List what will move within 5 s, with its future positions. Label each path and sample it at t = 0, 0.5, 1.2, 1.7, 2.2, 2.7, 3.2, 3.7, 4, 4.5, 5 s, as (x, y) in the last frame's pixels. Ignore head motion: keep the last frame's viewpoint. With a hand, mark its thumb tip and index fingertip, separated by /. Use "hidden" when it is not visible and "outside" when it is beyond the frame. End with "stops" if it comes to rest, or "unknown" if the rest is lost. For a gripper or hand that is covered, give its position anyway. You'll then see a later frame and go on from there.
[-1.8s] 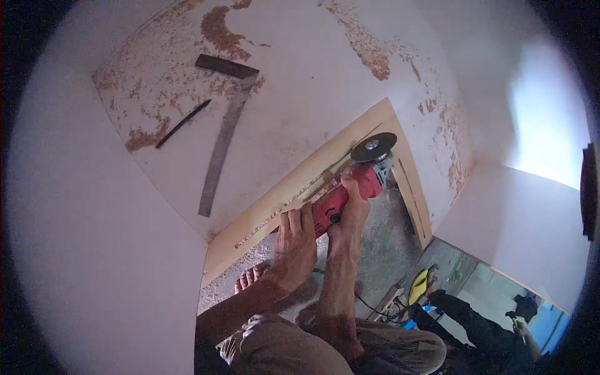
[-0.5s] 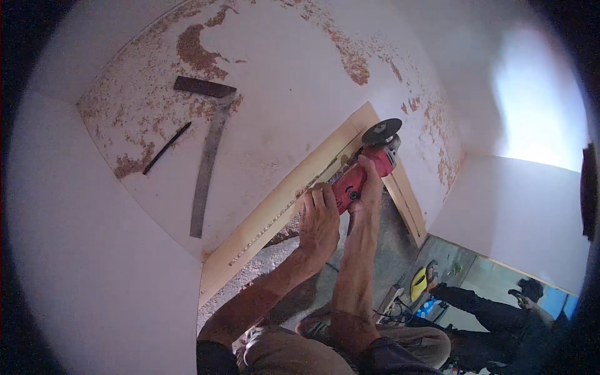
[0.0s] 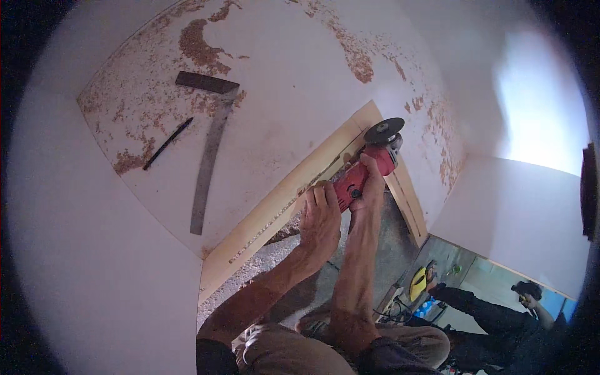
red angle grinder: (366, 170) (367, 169) (363, 171) (359, 174) (356, 177) (351, 181) (348, 186) (343, 190) (339, 193) (337, 195) (345, 188)
left hand: (328, 213)/(326, 184) (326, 214)/(325, 183) (323, 216)/(322, 186) (319, 220)/(318, 189) (315, 225)/(314, 194) (310, 231)/(308, 198) (306, 236)/(304, 202) (301, 241)/(299, 207) (298, 243)/(293, 212) (297, 247)/(292, 214) (304, 240)/(301, 204)
right hand: (362, 156)/(361, 155) (363, 156)/(361, 157) (359, 159)/(357, 159) (355, 163)/(355, 161) (351, 166)/(353, 165) (346, 172)/(349, 169) (343, 174)/(346, 170) (337, 179)/(341, 176) (334, 183)/(339, 177) (330, 187)/(335, 183) (340, 176)/(342, 172)

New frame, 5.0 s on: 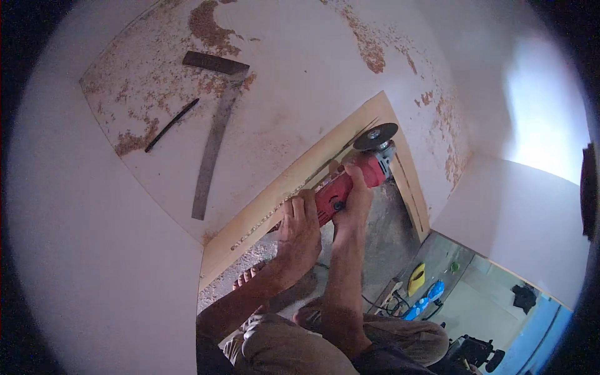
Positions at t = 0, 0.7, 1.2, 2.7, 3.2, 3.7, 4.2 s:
red angle grinder: (352, 177) (366, 167) (372, 161) (363, 167) (365, 165) (359, 171) (354, 174)
left hand: (308, 229)/(307, 192) (321, 215)/(321, 181) (329, 210)/(328, 177) (318, 217)/(316, 183) (321, 216)/(318, 180) (315, 222)/(314, 187) (310, 226)/(307, 191)
right hand: (348, 165)/(350, 162) (361, 155)/(360, 153) (367, 148)/(366, 147) (359, 155)/(359, 155) (361, 152)/(363, 149) (354, 160)/(354, 158) (350, 163)/(352, 160)

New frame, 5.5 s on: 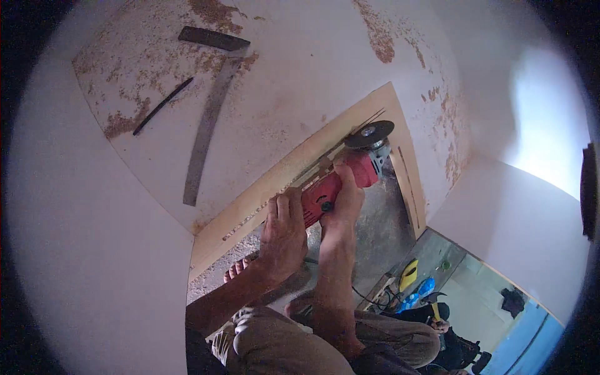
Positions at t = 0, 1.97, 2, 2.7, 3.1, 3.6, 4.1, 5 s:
red angle grinder: (344, 175) (467, 183) (467, 179) (417, 140) (412, 134) (413, 129) stops
left hand: (294, 229)/(291, 189) (406, 271)/(414, 236) (402, 268)/(407, 234) (429, 190)/(404, 168) (431, 177)/(410, 158) (431, 173)/(409, 156) stops
right hand: (337, 164)/(339, 162) (473, 174)/(462, 161) (471, 170)/(460, 158) (410, 143)/(405, 134) (405, 137)/(401, 129) stops

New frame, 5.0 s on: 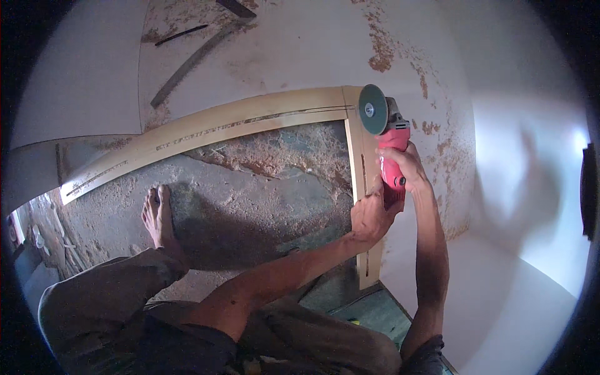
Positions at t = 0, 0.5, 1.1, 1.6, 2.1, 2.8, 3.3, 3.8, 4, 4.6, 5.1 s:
red angle grinder: (392, 149) (392, 148) (390, 148) (391, 151) (393, 155) (393, 167) (394, 178) (395, 184) (395, 185) (394, 192) (395, 194)
left hand: (403, 206)/(379, 178) (402, 205)/(380, 178) (402, 204)/(381, 177) (401, 207)/(380, 183) (400, 210)/(378, 184) (403, 221)/(378, 193) (403, 230)/(378, 200) (401, 236)/(377, 207) (401, 239)/(377, 209) (397, 243)/(377, 213) (399, 243)/(379, 216)
right hand: (381, 151)/(380, 143) (380, 150)/(378, 142) (378, 149)/(376, 138) (378, 152)/(378, 142) (380, 158)/(379, 148) (381, 170)/(382, 164) (382, 182)/(384, 177) (383, 187)/(384, 184) (383, 191)/(384, 186) (382, 197)/(383, 192) (382, 199)/(384, 193)

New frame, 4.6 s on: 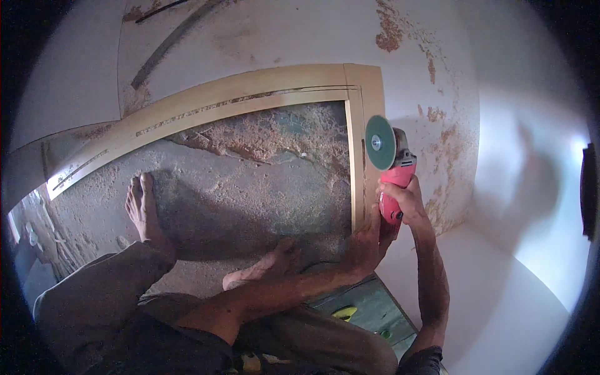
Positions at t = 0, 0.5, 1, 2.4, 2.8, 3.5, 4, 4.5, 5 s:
red angle grinder: (395, 181) (395, 184) (395, 177) (397, 160) (398, 147) (397, 140) (398, 139) (398, 144) (398, 154)
left hand: (394, 234)/(375, 202) (396, 235)/(376, 205) (397, 231)/(376, 199) (401, 218)/(375, 188) (403, 208)/(376, 178) (405, 202)/(375, 172) (405, 203)/(376, 172) (407, 207)/(377, 176) (406, 214)/(381, 184)
right hand: (381, 186)/(382, 180) (381, 189)/(384, 182) (383, 180)/(384, 176) (385, 165)/(386, 161) (385, 151)/(386, 146) (384, 143)/(385, 136) (385, 143)/(385, 137) (385, 149)/(386, 144) (385, 160)/(387, 153)

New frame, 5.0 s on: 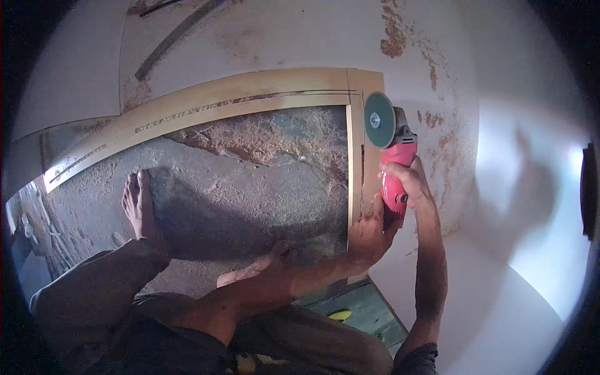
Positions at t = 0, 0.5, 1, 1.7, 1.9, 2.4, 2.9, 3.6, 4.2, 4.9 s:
red angle grinder: (397, 160) (397, 161) (396, 163) (397, 171) (394, 172) (395, 176) (394, 179) (399, 178) (394, 145) (394, 143)
left hand: (402, 221)/(378, 190) (402, 221)/(378, 190) (402, 224)/(377, 192) (402, 231)/(377, 201) (400, 231)/(376, 201) (397, 236)/(376, 207) (396, 237)/(379, 210) (398, 233)/(375, 205) (396, 209)/(372, 181) (397, 207)/(374, 183)
right hand: (383, 166)/(385, 159) (383, 166)/(384, 160) (383, 169)/(385, 163) (382, 177)/(384, 172) (381, 179)/(383, 174) (382, 182)/(383, 178) (382, 185)/(383, 181) (385, 182)/(386, 178) (382, 148)/(385, 142) (382, 147)/(385, 141)

